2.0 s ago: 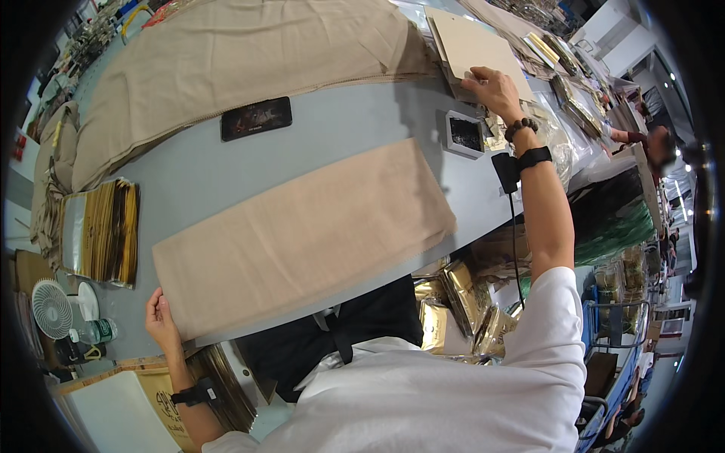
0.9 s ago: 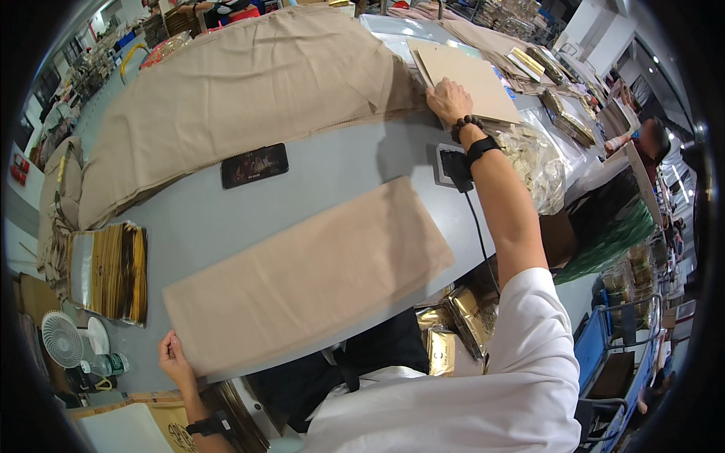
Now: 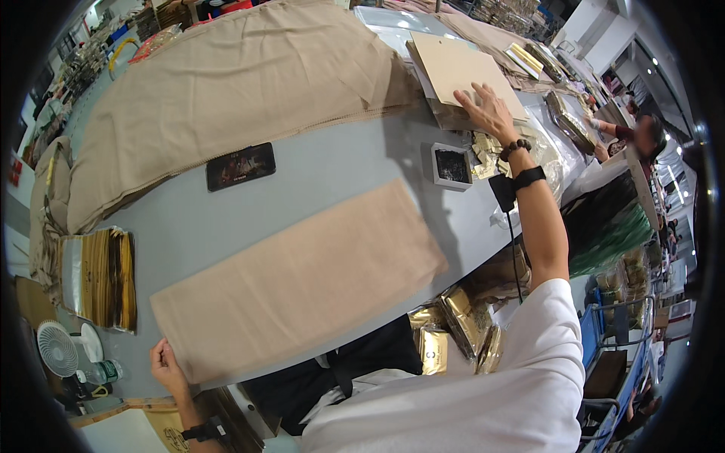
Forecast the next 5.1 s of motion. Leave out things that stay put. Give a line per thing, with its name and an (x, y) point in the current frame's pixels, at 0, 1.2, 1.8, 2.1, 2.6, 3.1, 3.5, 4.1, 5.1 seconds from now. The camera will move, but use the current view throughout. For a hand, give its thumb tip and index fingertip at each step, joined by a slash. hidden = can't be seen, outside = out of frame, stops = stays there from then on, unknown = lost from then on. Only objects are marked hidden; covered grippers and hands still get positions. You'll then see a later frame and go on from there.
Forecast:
folded beige scarf: (300, 281) (300, 281) (315, 266) (306, 278) (251, 298) (240, 303) (240, 304) (247, 302) (276, 292)
white and tan cardboard sheet: (464, 75) (286, 298) (235, 307) (228, 313) hidden hidden hidden hidden hidden
left hand: (164, 344)/(165, 340) (229, 323)/(223, 309) (191, 333)/(174, 319) (180, 328)/(163, 315) (185, 326)/(179, 308) (177, 328)/(163, 315) (177, 332)/(162, 320) (189, 329)/(178, 311) (217, 316)/(203, 294)
right hand: (455, 97)/(475, 88) (351, 255)/(351, 252) (420, 232)/(436, 229) (309, 230)/(311, 221) (228, 327)/(217, 315) (256, 273)/(245, 260) (272, 314)/(265, 298) (316, 324)/(307, 312) (310, 228)/(305, 216)

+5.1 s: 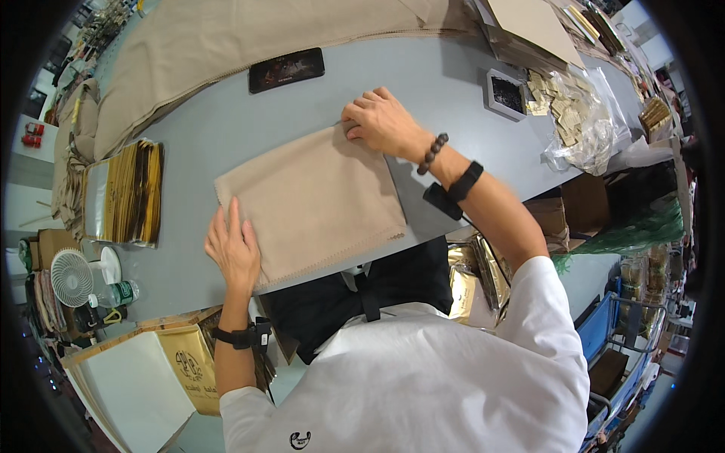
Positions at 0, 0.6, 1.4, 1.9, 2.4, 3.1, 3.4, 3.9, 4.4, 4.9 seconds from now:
gold hang tag with string: hidden hidden (539, 112) (432, 106) (376, 171) stops
small black safety pin: hidden hidden hidden hidden hidden hidden (493, 84) (339, 226) (329, 238) (335, 235)
left hand: (246, 224)/(233, 200) (251, 224)/(237, 201) (250, 226)/(236, 204) (254, 224)/(241, 202) (260, 228)/(240, 207) (249, 226)/(240, 211) (234, 231)/(226, 219) (328, 238)/(327, 233) (325, 243)/(325, 242) (331, 241)/(327, 240)
right hand: (356, 134)/(352, 121) (453, 138)/(449, 129) (535, 121)/(541, 120) (439, 110)/(439, 107) (484, 108)/(486, 101) (504, 94)/(504, 92) (494, 88)/(494, 85) (350, 226)/(352, 226) (338, 246)/(340, 239) (341, 240)/(344, 234)

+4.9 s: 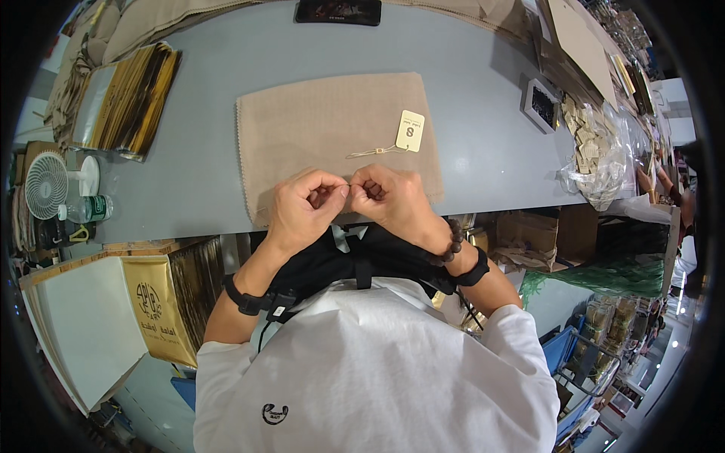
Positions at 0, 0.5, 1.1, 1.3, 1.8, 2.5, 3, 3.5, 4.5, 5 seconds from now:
gold hang tag with string: (410, 130) (408, 127) (394, 135) (379, 140) (345, 159) (328, 170) (328, 171) (327, 171) (329, 168) (330, 160)
small black safety pin: (349, 185) (330, 157) (324, 167) (318, 174) (288, 199) (267, 212) (270, 209) (267, 210) (269, 207) (269, 196)
left hand: (343, 190)/(339, 188) (320, 160)/(318, 158) (313, 170)/(313, 168) (310, 174)/(311, 175) (253, 221)/(255, 214) (258, 215)/(258, 212) (258, 212)/(257, 210) (252, 213)/(247, 207) (257, 210)/(254, 208) (260, 205)/(256, 204)
right hand: (355, 191)/(358, 186) (364, 160)/(368, 154) (347, 169)/(345, 153) (333, 178)/(329, 168) (302, 199)/(300, 194) (280, 207)/(276, 207) (281, 203)/(277, 201) (275, 206)/(276, 201) (276, 205)/(277, 199) (278, 193)/(279, 189)

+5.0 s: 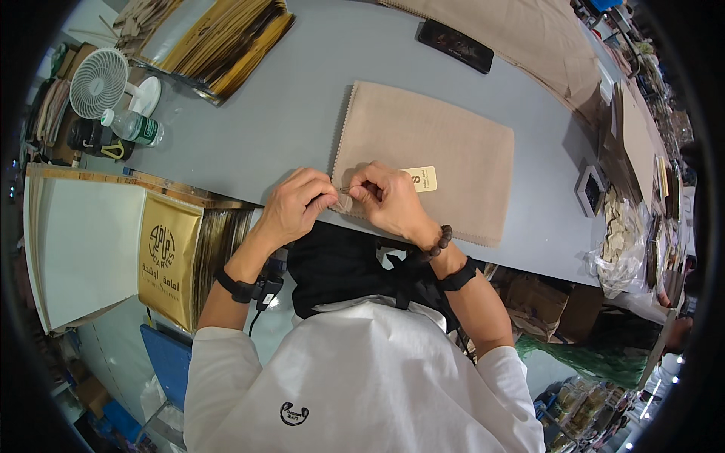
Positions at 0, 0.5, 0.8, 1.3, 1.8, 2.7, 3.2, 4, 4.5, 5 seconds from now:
folded beige scarf: (423, 161) (424, 160) (425, 160) (425, 160) (424, 160) (473, 158) (473, 158) (469, 159) (454, 198) (449, 214)
gold hang tag with string: (418, 180) (416, 181) (415, 181) (413, 181) (412, 181) (458, 173) (458, 173) (458, 173) (442, 216) (429, 226)
gold zip bag with clear window: (195, 36) (195, 36) (195, 36) (195, 36) (195, 36) (186, 32) (218, 34) (295, 61) (360, 78) (387, 83)
left hand: (333, 196)/(330, 195) (337, 186)/(332, 185) (331, 194)/(327, 195) (326, 198)/(332, 200) (329, 200)/(334, 202) (186, 61)/(179, 58) (239, 87)/(237, 85) (321, 138)/(328, 120) (378, 150)/(370, 144) (385, 155)/(390, 143)
right hand: (354, 192)/(357, 189) (348, 197)/(349, 194) (344, 195)/(347, 190) (345, 199)/(341, 189) (345, 202)/(339, 193) (392, 178)/(390, 162) (358, 182)/(353, 161) (433, 98)/(449, 81) (415, 146)/(426, 128) (387, 178)/(384, 156)

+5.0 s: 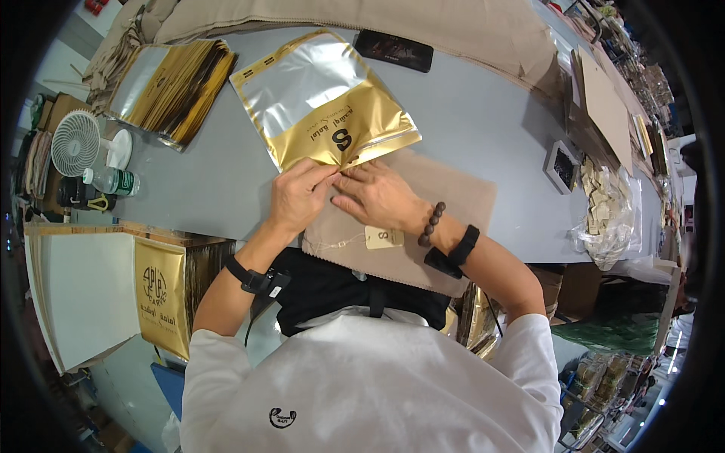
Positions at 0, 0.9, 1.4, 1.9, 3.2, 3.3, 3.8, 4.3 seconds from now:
folded beige scarf: (402, 221) (393, 217) (397, 221) (376, 208) (374, 204) (374, 205) (364, 209) (351, 187)
gold hang tag with string: (384, 236) (363, 201) (363, 244) (356, 218) (351, 212) (351, 212) (344, 189) (336, 164)
gold zip bag with clear window: (325, 104) (313, 120) (295, 154) (318, 131) (330, 121) (332, 122) (326, 116) (311, 105)
left hand: (334, 174)/(336, 162) (320, 198)/(315, 191) (383, 134)/(380, 133) (329, 213)/(328, 205) (335, 214)/(335, 202) (335, 215)/(335, 203) (318, 246)/(316, 233) (337, 218)/(332, 200)
right hand: (338, 196)/(333, 176) (318, 168)/(322, 153) (313, 224)/(310, 199) (325, 195)/(327, 179) (378, 249)/(379, 208) (382, 271)/(381, 226) (408, 264)/(380, 249) (402, 238)/(369, 219)

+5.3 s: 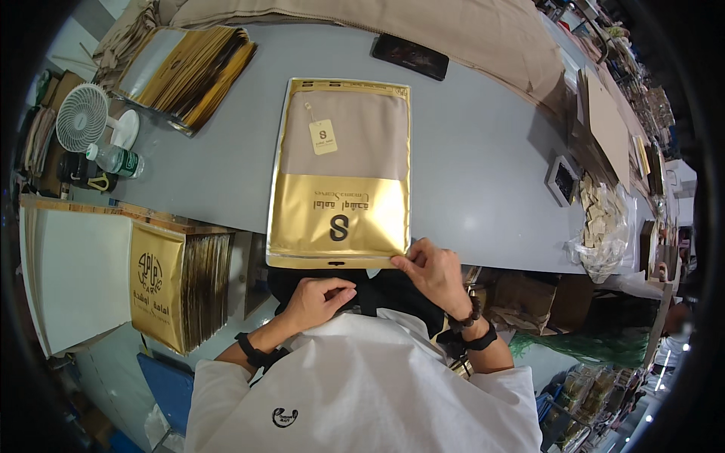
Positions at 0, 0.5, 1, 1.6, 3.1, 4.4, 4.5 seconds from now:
folded beige scarf: (346, 159) (333, 158) (335, 157) (340, 126) hidden hidden hidden
gold zip bag with clear window: (343, 172) (322, 174) (327, 181) (358, 155) hidden hidden hidden
large unfolded beige scarf: (425, 18) (425, 18) (425, 18) (425, 18) (425, 18) (499, 29) (502, 31)
left hand: (352, 292)/(352, 285) (340, 263)/(342, 260) (264, 239)/(270, 237) (287, 252)/(318, 247) (274, 220)/(280, 205) (482, 119)/(491, 114) (496, 113)/(503, 108)
right hand: (395, 259)/(414, 258) (347, 267)/(348, 283) (384, 258)/(385, 276) (416, 245)/(409, 219) (452, 135)/(448, 132) (550, 84)/(550, 85) (554, 86)/(552, 87)

